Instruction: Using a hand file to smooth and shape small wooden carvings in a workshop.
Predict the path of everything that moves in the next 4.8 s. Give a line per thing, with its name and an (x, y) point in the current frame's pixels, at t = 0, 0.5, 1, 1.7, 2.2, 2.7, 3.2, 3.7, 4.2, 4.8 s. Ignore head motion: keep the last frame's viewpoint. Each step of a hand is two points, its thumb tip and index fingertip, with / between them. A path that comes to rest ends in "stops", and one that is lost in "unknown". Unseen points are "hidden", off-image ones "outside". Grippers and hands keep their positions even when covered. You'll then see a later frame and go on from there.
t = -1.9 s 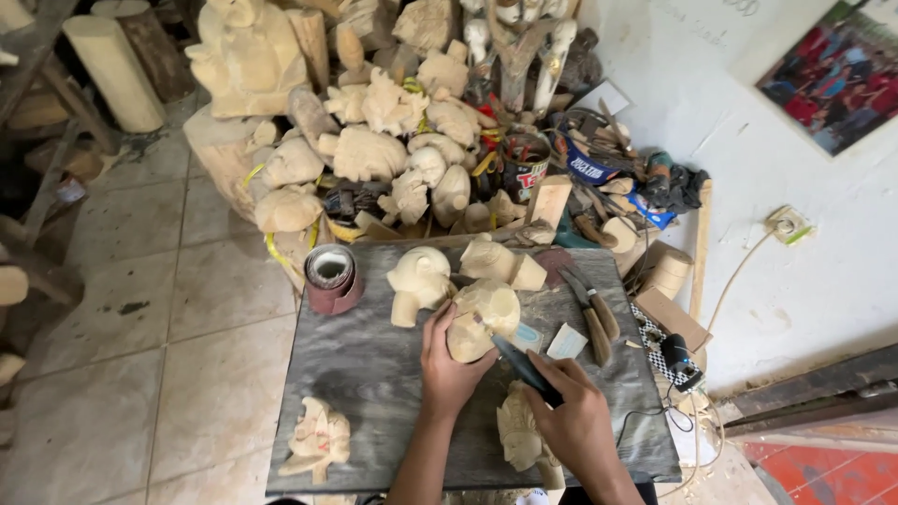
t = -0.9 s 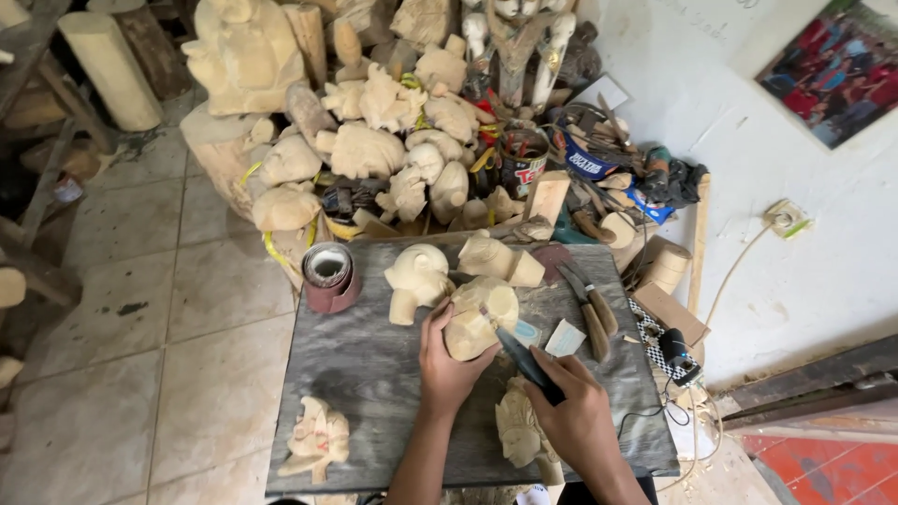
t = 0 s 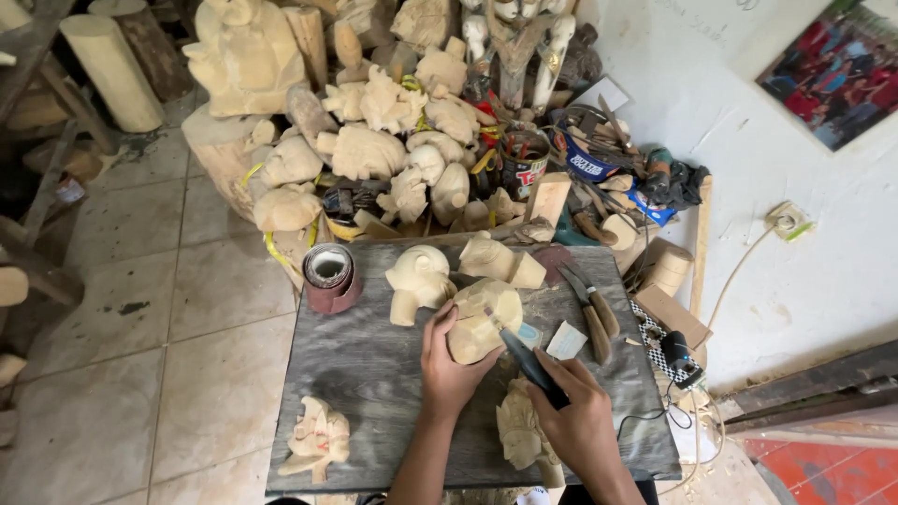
black-handled carving knife: (529, 362) (530, 365) (528, 367) (524, 368) (528, 361) (515, 374) (513, 374) (519, 370) (524, 367) (523, 364)
right hand: (529, 388)/(538, 347) (531, 391)/(541, 351) (526, 394)/(539, 353) (525, 392)/(534, 353) (530, 388)/(538, 348) (518, 397)/(524, 358) (516, 398)/(521, 361) (520, 395)/(527, 358) (517, 390)/(532, 352) (516, 388)/(533, 349)

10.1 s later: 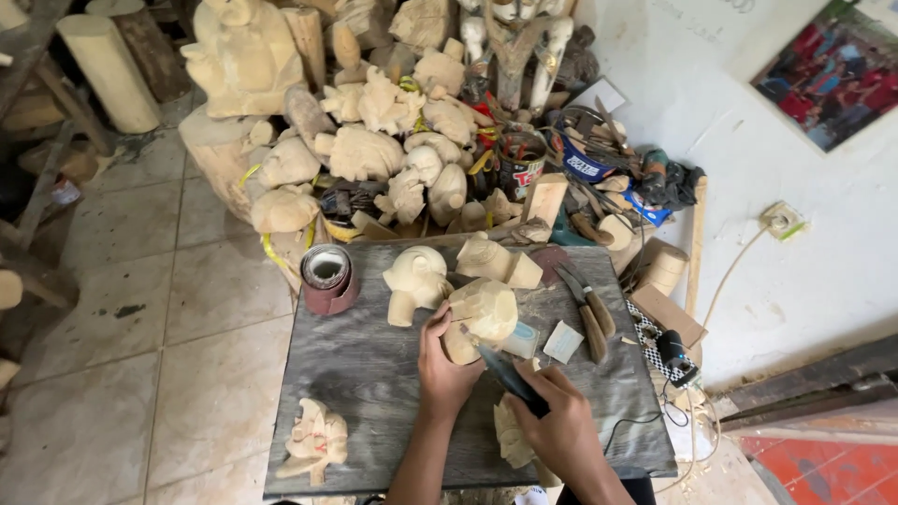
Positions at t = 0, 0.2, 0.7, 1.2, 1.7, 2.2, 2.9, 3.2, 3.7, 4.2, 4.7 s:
black-handled carving knife: (508, 376) (516, 371) (523, 365) (520, 369) (514, 374) (509, 377) (513, 372) (506, 375) (510, 373) (513, 373) (518, 370)
right hand: (510, 400)/(516, 362) (514, 395)/(525, 356) (517, 388)/(531, 350) (514, 391)/(529, 352) (513, 395)/(520, 357) (510, 400)/(515, 360) (514, 395)/(519, 356) (508, 397)/(513, 357) (511, 395)/(517, 358) (513, 394)/(519, 358) (519, 394)/(527, 356)

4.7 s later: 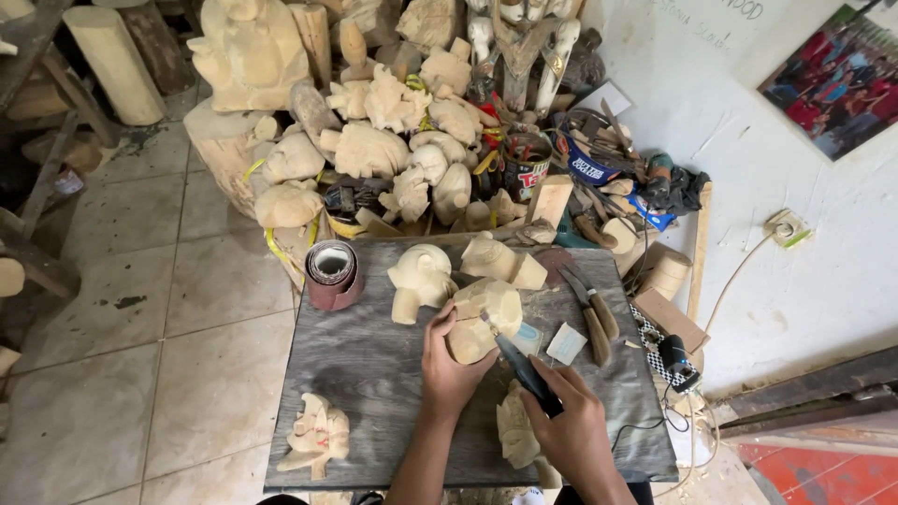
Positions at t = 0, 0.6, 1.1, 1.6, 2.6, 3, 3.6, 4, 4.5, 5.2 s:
black-handled carving knife: (523, 370) (526, 368) (531, 369) (529, 371) (528, 369) (531, 366) (523, 372) (531, 364) (533, 365) (541, 359)
right hand: (524, 395)/(533, 356) (524, 392)/(536, 356) (529, 393)/(539, 353) (531, 396)/(539, 356) (529, 395)/(540, 356) (531, 392)/(540, 352) (527, 397)/(534, 356) (534, 390)/(539, 352) (533, 392)/(540, 351) (538, 383)/(548, 346)

